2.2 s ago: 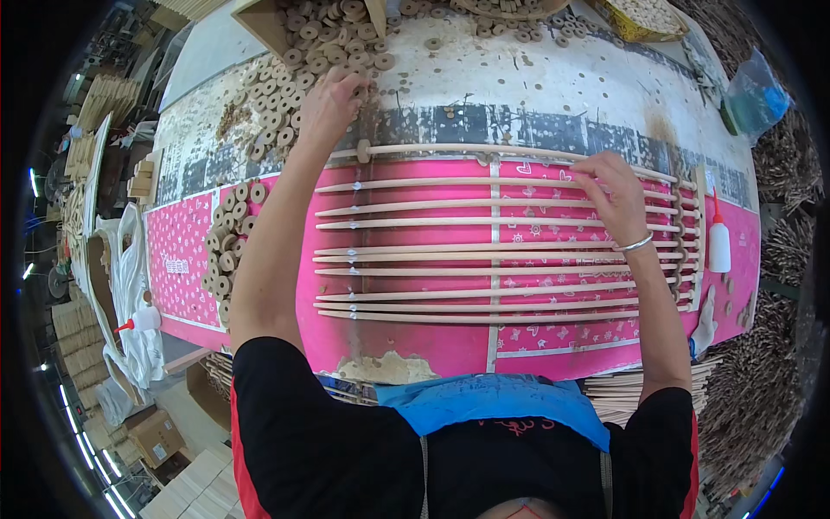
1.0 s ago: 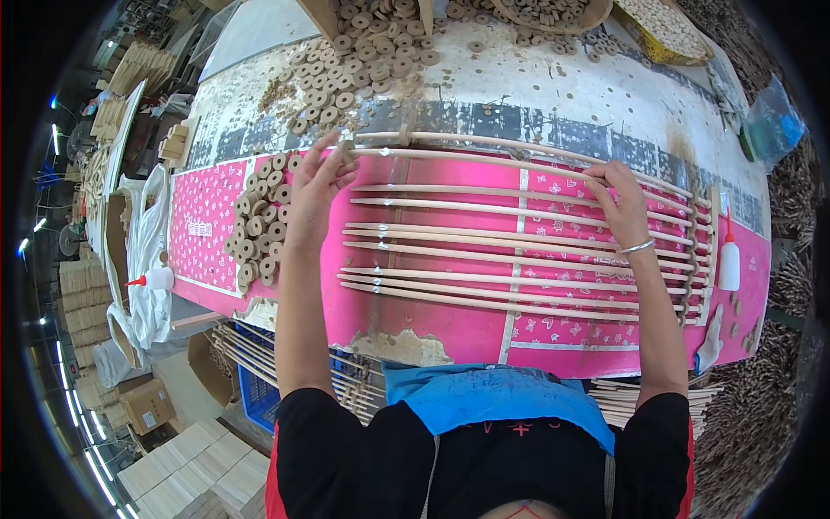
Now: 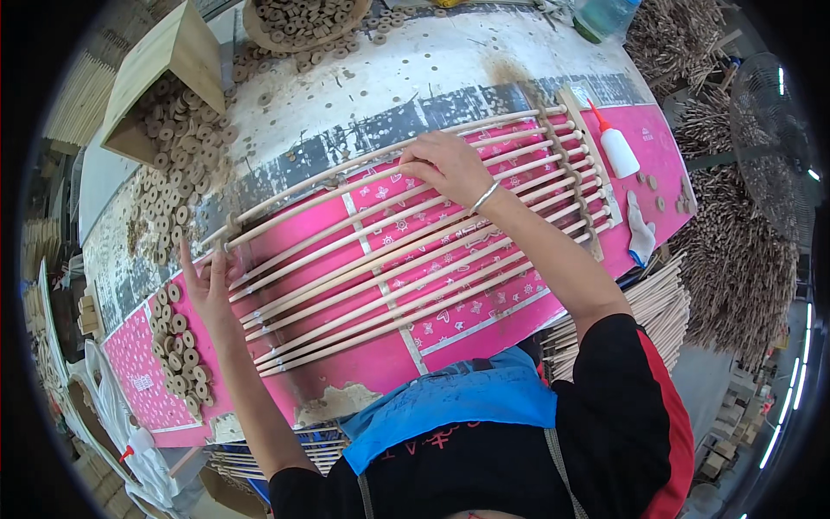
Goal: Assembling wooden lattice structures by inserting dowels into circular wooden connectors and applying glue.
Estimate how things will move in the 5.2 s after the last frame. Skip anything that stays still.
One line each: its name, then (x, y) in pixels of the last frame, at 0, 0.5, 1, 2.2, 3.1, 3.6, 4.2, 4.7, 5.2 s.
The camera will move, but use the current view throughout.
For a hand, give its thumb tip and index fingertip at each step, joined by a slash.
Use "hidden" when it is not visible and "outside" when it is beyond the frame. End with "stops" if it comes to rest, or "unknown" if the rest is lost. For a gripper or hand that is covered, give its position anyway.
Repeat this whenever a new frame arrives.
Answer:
long wooden dowel: (350, 187) (354, 187) (348, 191) (338, 164) stops
long wooden dowel: (359, 217) (359, 217) (359, 217) (357, 213) (348, 192) (344, 192) (349, 188) (353, 190) (344, 186)
round wooden connector: (219, 249) (233, 248) (236, 253) (225, 219) stops
round wooden connector: hidden hidden hidden (177, 223) (207, 271) (217, 258) (221, 253) (230, 251) (233, 243)
left hand: (217, 255)/(187, 239) (232, 265)/(212, 237) (247, 260)/(234, 238) (185, 225)/(175, 218) (200, 272)/(210, 264) (211, 261)/(222, 257) (207, 263)/(218, 259) (241, 260)/(226, 237) (246, 250)/(232, 228)
right hand: (403, 169)/(408, 162) (416, 172)/(415, 160) (418, 166)/(421, 162) (422, 188)/(420, 180) (415, 174)/(408, 166) (405, 172)/(405, 167) (404, 171)/(408, 164) stops

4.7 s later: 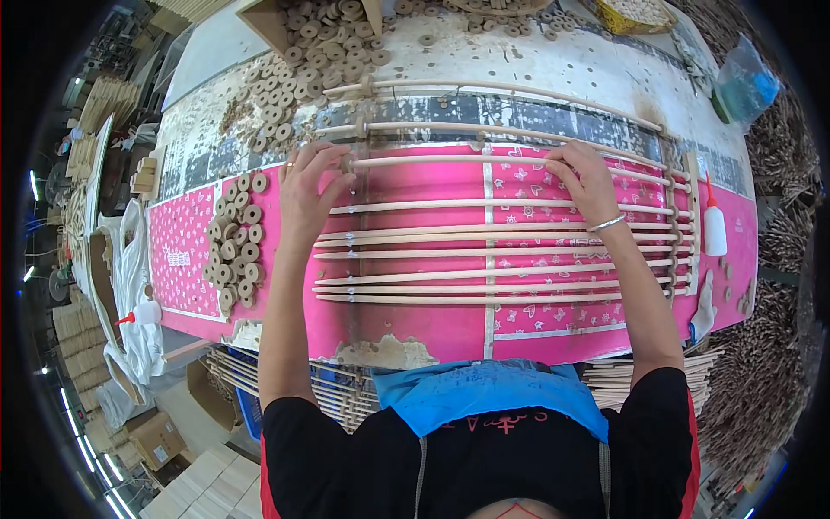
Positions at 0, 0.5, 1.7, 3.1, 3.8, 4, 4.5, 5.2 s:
long wooden dowel: (489, 202) (489, 202) (489, 204) (488, 174) stops
round wooden connector: hidden hidden (332, 72) (329, 178) (345, 175) (347, 175) (357, 178) (361, 175)
left hand: (351, 179)/(345, 150) (358, 171)/(353, 144) (335, 79)/(328, 68) (319, 180)/(334, 176) (304, 189)/(307, 191) (348, 199)/(338, 161) (362, 193)/(358, 167) (364, 70)/(365, 51)
right hand: (551, 164)/(553, 159) (547, 161)/(551, 157) (543, 207)/(545, 194) (535, 180)/(538, 175) (536, 178)/(539, 175) (541, 177)/(543, 174) (537, 179)/(542, 174) (551, 182)/(552, 174)

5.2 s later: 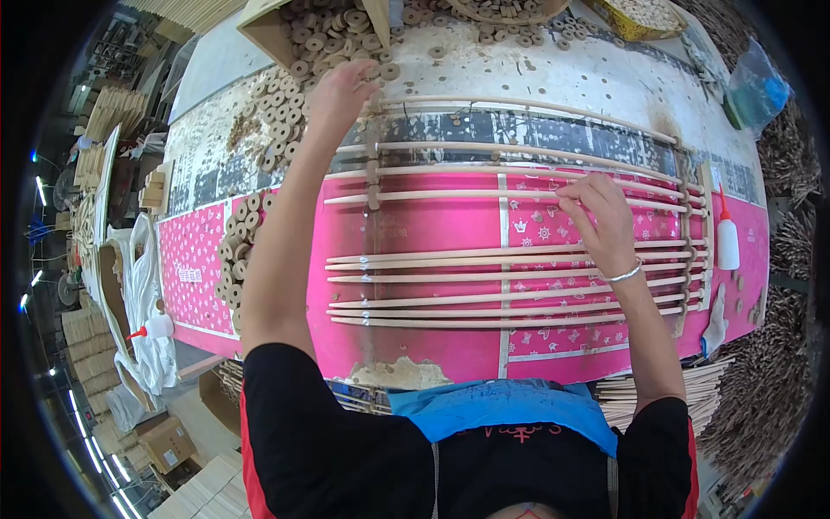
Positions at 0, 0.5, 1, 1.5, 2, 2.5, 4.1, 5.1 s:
long wooden dowel: (503, 252) (503, 252) (505, 251) (505, 248) (503, 240) (501, 231) (503, 213) (503, 214)
round wooden connector: hidden (371, 69) (293, 237) (294, 256) (304, 246) (324, 237) (368, 222) (372, 222)
left hand: (373, 84)/(373, 65) (372, 80)/(365, 67) (294, 242)/(293, 225) (290, 255)/(292, 238) (292, 246)/(302, 231) (311, 237)/(311, 214) (370, 232)/(364, 202) (365, 88)/(352, 81)
right hand: (567, 202)/(568, 194) (559, 237)/(560, 226) (551, 259)/(555, 243) (552, 256)/(557, 246) (558, 248)/(561, 238) (558, 236)/(561, 225) (548, 218)/(552, 209) (559, 242)/(564, 237)

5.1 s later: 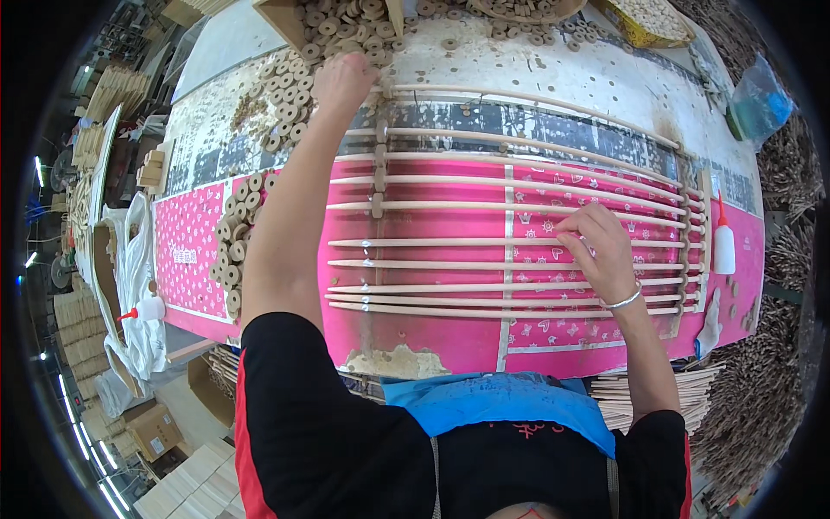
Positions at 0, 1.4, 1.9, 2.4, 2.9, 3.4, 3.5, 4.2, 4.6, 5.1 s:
round wooden connector: hidden (303, 229) (335, 230) (336, 230) (357, 225) (366, 231) (367, 228) (374, 230) stops
left hand: (375, 75)/(361, 68) (291, 230)/(309, 219) (324, 229)/(337, 223) (324, 230)/(334, 220) (329, 247)/(319, 224) (370, 241)/(365, 214) (369, 241)/(363, 214) (361, 204)/(349, 177) (334, 87)/(358, 68) (314, 102)/(315, 83)
right hand: (563, 235)/(568, 231) (539, 237)/(542, 228) (534, 236)/(538, 226) (526, 234)/(531, 227) (529, 232)/(537, 222) (536, 232)/(542, 225) (537, 232)/(543, 225) (550, 236)/(553, 228) (553, 257)/(556, 252) (547, 259)/(548, 251)

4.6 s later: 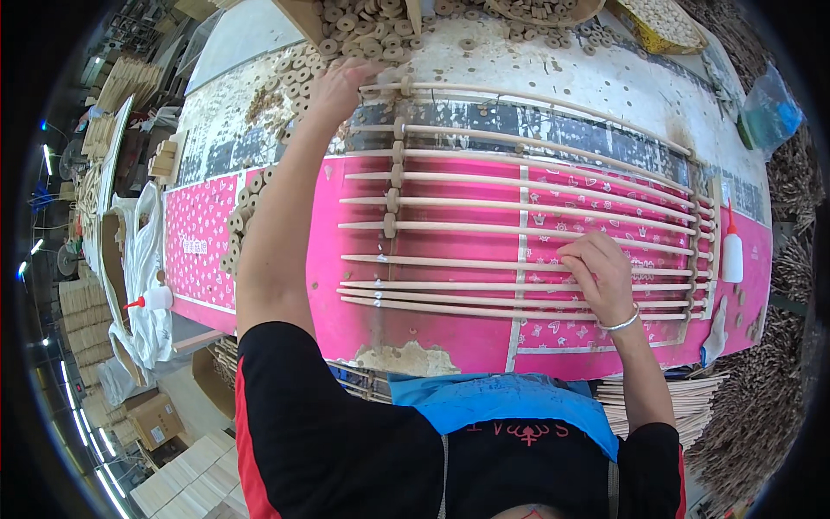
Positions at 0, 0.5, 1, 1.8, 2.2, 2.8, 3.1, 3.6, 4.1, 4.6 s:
long wooden dowel: (523, 266) (523, 266) (522, 261) (521, 258) (521, 253) (522, 249) (522, 252) stops
round wooden connector: hidden (333, 87) (318, 227) (355, 247) (360, 247) (375, 249) (382, 250) stops
left hand: (350, 83)/(375, 65) (330, 97)/(332, 79) (316, 229)/(317, 211) (350, 249)/(315, 215) (357, 249)/(307, 211) (342, 252)/(324, 221) (379, 263)/(375, 232) (369, 236)/(356, 210) (329, 102)/(340, 93) (328, 109)/(332, 94)
right hand: (566, 259)/(569, 254) (559, 260)/(560, 253) (546, 266)/(550, 255) (547, 263)/(550, 253) (538, 262)/(543, 254) (540, 255)/(546, 248) (547, 254)/(552, 249) (556, 258)/(559, 247) (571, 268)/(571, 261) (562, 278)/(562, 269)

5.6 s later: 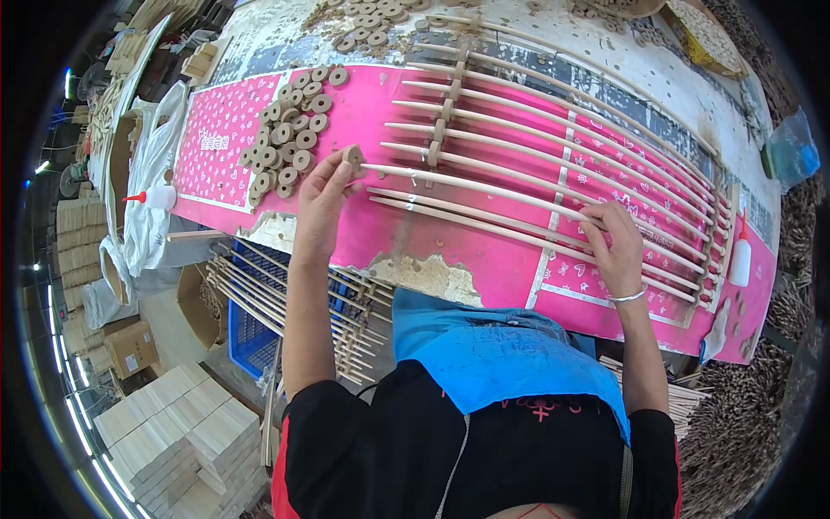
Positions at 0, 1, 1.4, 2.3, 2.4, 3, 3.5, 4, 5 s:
round wooden connector: (351, 161) (394, 172) (387, 170) (422, 179) stops
round wooden connector: (338, 77) (338, 77) (338, 77) (338, 77) (338, 77) (341, 77) (347, 121) (354, 176) (409, 195)
left hand: (343, 163)/(352, 150) (387, 174)/(394, 168) (371, 173)/(379, 162) (420, 196)/(423, 164) (422, 195)/(426, 165) (340, 86)/(340, 63) (346, 128)/(345, 113) (344, 175)/(356, 160) (407, 198)/(350, 146)
right hand: (587, 223)/(590, 215) (584, 219)/(585, 210) (570, 219)/(576, 216) (575, 221)/(582, 215) (575, 220)/(582, 215) (581, 236)/(588, 224) (573, 241)/(577, 235) (581, 236)/(584, 231) (573, 239)/(579, 235)

